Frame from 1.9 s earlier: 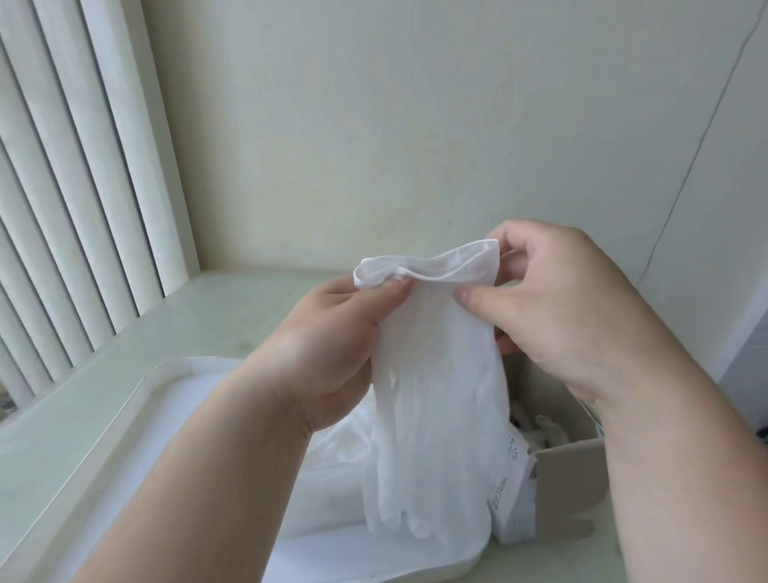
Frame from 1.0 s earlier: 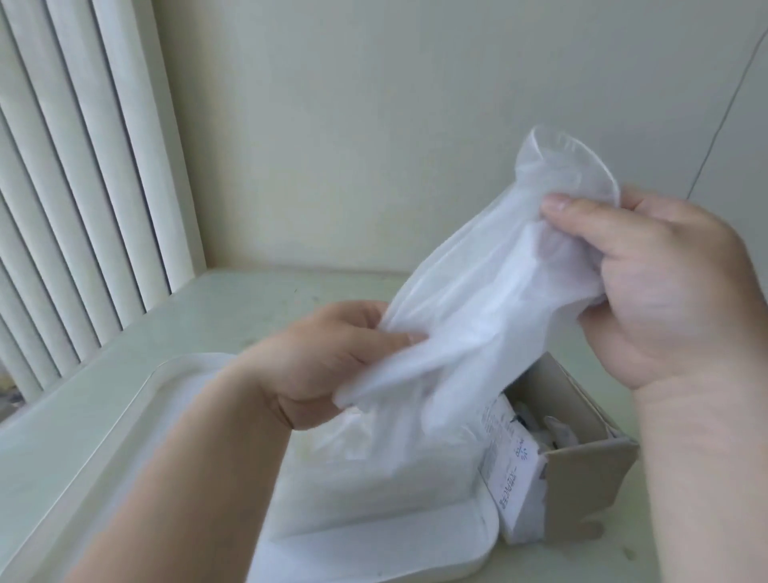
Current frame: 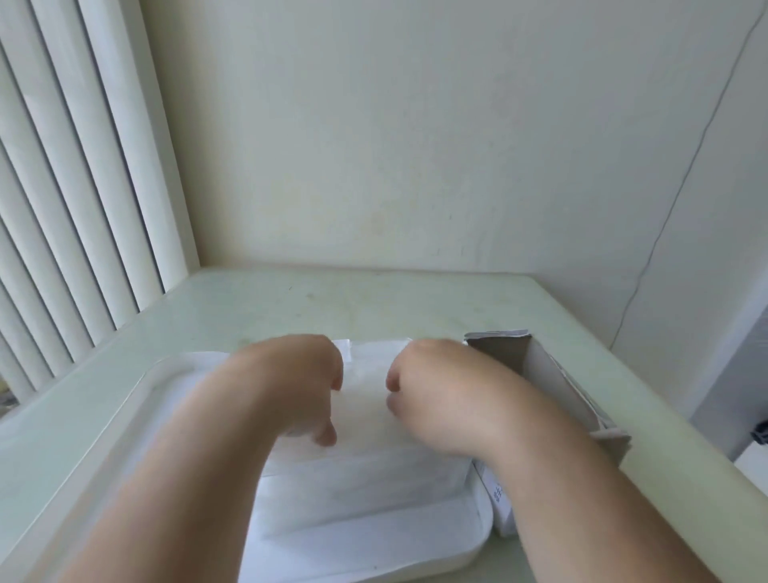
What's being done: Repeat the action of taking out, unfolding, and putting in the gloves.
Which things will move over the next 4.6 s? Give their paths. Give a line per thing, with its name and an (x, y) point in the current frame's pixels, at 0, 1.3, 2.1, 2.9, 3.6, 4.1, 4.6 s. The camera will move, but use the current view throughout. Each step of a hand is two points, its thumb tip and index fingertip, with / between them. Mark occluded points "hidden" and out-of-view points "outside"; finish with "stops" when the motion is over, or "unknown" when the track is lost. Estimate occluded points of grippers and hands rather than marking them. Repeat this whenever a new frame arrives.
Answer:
pair of translucent white gloves: (362, 415) (399, 433) (399, 433) (399, 433) (399, 433) (399, 433) hidden
translucent white glove: hidden (519, 389) (539, 347) (575, 425) (553, 380) (480, 346) (430, 379)
left hand: (338, 431)/(344, 383) (429, 334)/(419, 336) (484, 351)/(484, 300) (421, 311)/(454, 280) (499, 339)/(475, 304) (417, 254)/(443, 263) (431, 309)/(460, 308)
right hand: (411, 394)/(416, 419) (504, 363)/(517, 369) (536, 229)/(519, 272) (503, 285)/(501, 321) (503, 303)/(515, 301) (498, 255)/(502, 263) (492, 254)/(494, 261)

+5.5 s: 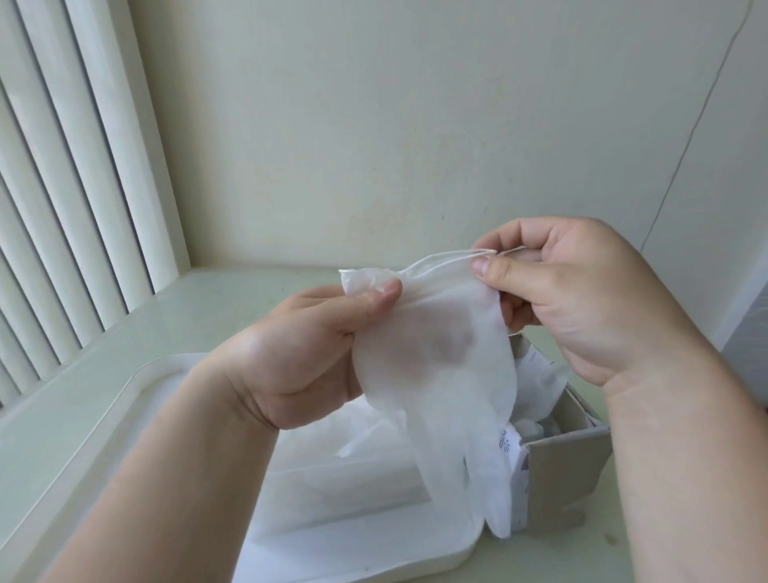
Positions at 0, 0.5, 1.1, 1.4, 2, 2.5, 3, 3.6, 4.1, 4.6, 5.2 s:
translucent white glove: (438, 379) (384, 365) (391, 390) (412, 406) (366, 398) (358, 398) (355, 396) (348, 382) (391, 376) (394, 389) (392, 413)
translucent white glove: (539, 385) (522, 391) (516, 303) (464, 272) (417, 288) (426, 336) (437, 341) (442, 326) (522, 327) (447, 369) (442, 363)
left hand: (401, 290)/(437, 309) (338, 262)/(399, 280) (357, 286)/(403, 300) (398, 294)/(438, 314) (371, 266)/(384, 251) (401, 290)/(411, 287) (414, 292)/(423, 289) (387, 266)/(421, 270) (353, 264)/(406, 276) (388, 260)/(460, 292) (375, 229)/(473, 292)
right hand: (470, 263)/(473, 267) (537, 421)/(501, 388) (495, 231)/(483, 252) (483, 233)/(464, 224) (564, 276)/(531, 232) (442, 275)/(438, 312) (439, 264)/(454, 304) (444, 267)/(426, 278) (526, 224)/(486, 266) (442, 248)/(466, 291) (449, 219)/(465, 269)

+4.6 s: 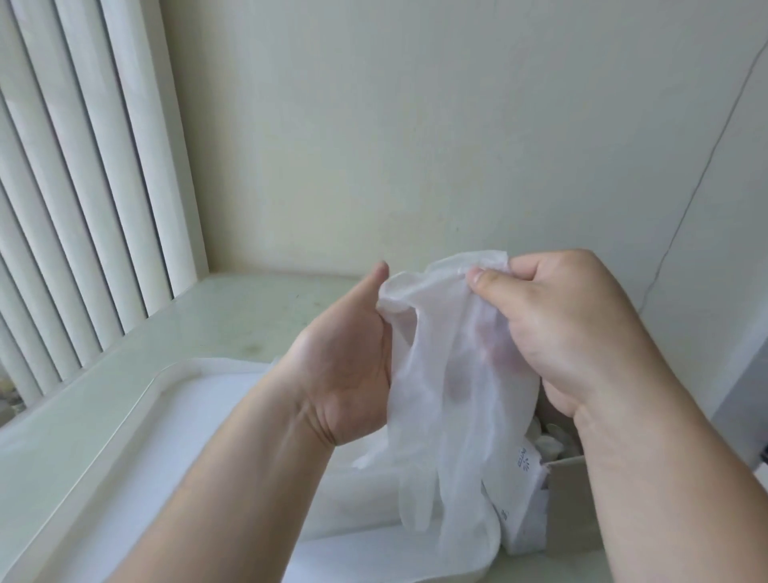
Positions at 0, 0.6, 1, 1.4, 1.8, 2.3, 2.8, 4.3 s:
translucent white glove: (414, 403) (412, 427) (426, 405) (430, 409) (431, 413) (452, 329) (365, 407) (391, 427)
translucent white glove: (468, 385) (464, 379) (458, 387) (466, 403) (463, 413) (467, 317) (373, 401) (398, 421)
left hand: (410, 274)/(481, 307) (401, 244)/(495, 308) (424, 317)/(458, 315) (444, 311)/(463, 324) (453, 310)/(476, 306) (422, 374)/(431, 380) (352, 379)/(343, 352) (359, 434)/(349, 450)
right hand: (465, 265)/(487, 306) (473, 237)/(487, 285) (456, 305)/(443, 304) (442, 280)/(447, 286) (442, 335)/(430, 275) (493, 253)/(487, 274) (431, 361)/(450, 343) (530, 419)/(512, 450)

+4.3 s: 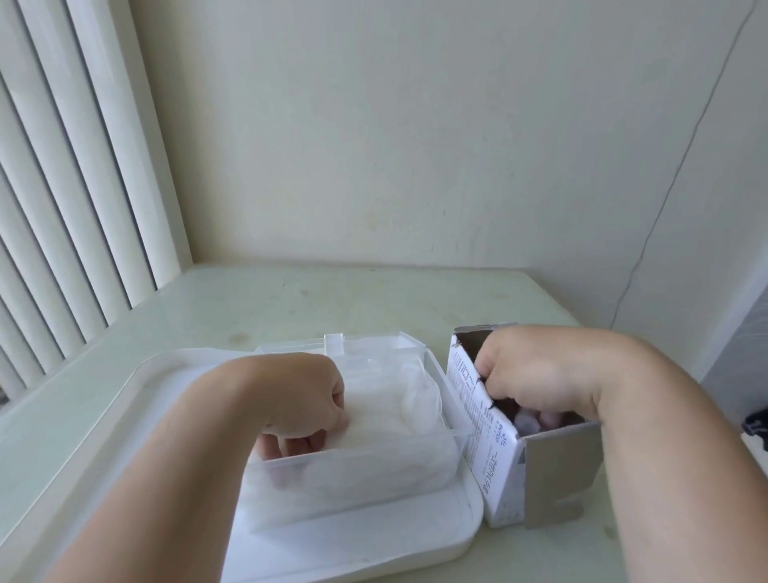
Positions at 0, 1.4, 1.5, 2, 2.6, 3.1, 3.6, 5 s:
translucent white glove: hidden (392, 280) (397, 279) (444, 318) (395, 270) (405, 363) (396, 373) (389, 381)
left hand: (343, 417)/(332, 433) (395, 277)/(377, 182) (392, 276)/(372, 181) (386, 287)/(348, 238) (371, 214)/(407, 216) (374, 267)/(432, 296) (354, 266)/(419, 287) (359, 281)/(403, 296)
right hand: (510, 395)/(494, 426) (426, 352)/(414, 337) (419, 347)/(402, 344) (464, 239)/(455, 208) (478, 242)/(465, 224) (437, 262)/(441, 270) (506, 387)/(505, 397) (519, 243)/(506, 248)

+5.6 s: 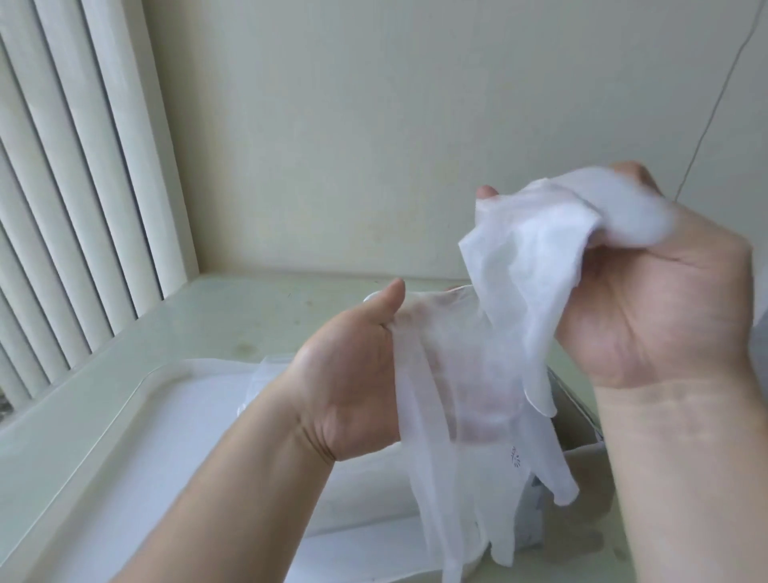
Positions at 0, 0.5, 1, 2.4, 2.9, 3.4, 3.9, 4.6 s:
translucent white glove: (456, 415) (428, 446) (356, 408) (367, 383) (378, 389) (405, 403) (420, 398) (416, 396)
translucent white glove: (525, 309) (519, 284) (446, 373) (495, 353) (485, 339) (435, 378) (438, 386) (434, 390)
left hand: (405, 288)/(473, 313) (468, 353)/(457, 335) (409, 334)/(448, 281) (346, 270)/(383, 295) (365, 293)/(389, 305) (410, 302)/(446, 304) (398, 269)/(435, 293) (396, 274)/(410, 268)

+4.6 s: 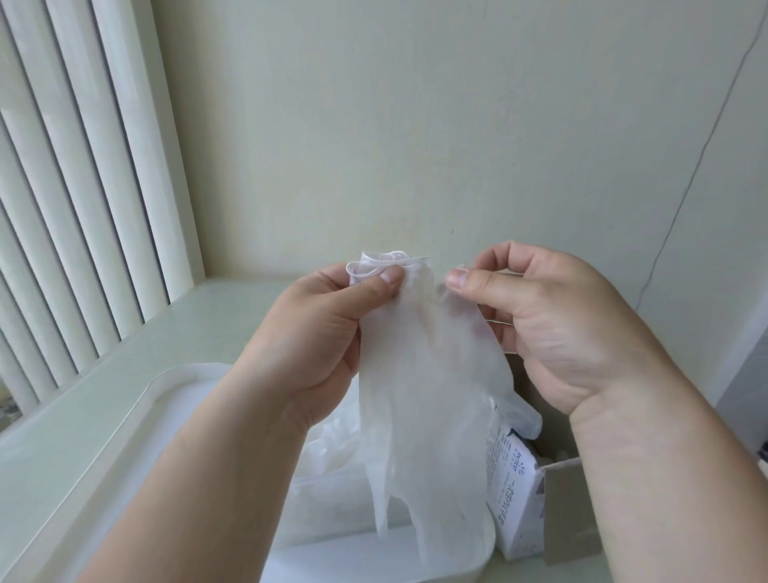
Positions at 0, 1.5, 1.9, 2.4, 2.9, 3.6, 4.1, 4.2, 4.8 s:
translucent white glove: (420, 403) (348, 361) (350, 422) (356, 438) (357, 452) (359, 450) (421, 452) hidden hidden
translucent white glove: (438, 397) (366, 355) (362, 416) (359, 432) (361, 449) (363, 447) (427, 446) hidden hidden
left hand: (401, 281)/(414, 276) (330, 357)/(314, 367) (333, 392)/(325, 357) (314, 461)/(345, 416) (316, 465)/(351, 437) (288, 501)/(319, 470) (456, 380)/(471, 360) (456, 380)/(473, 359) (465, 366)/(476, 350)
right hand: (439, 282)/(470, 279) (442, 344)/(445, 345) (448, 376)/(456, 365) (382, 438)/(383, 410) (401, 434)/(375, 443) (374, 435)/(359, 439) (504, 413)/(512, 428) (514, 404)/(519, 422) (527, 356)/(508, 320)

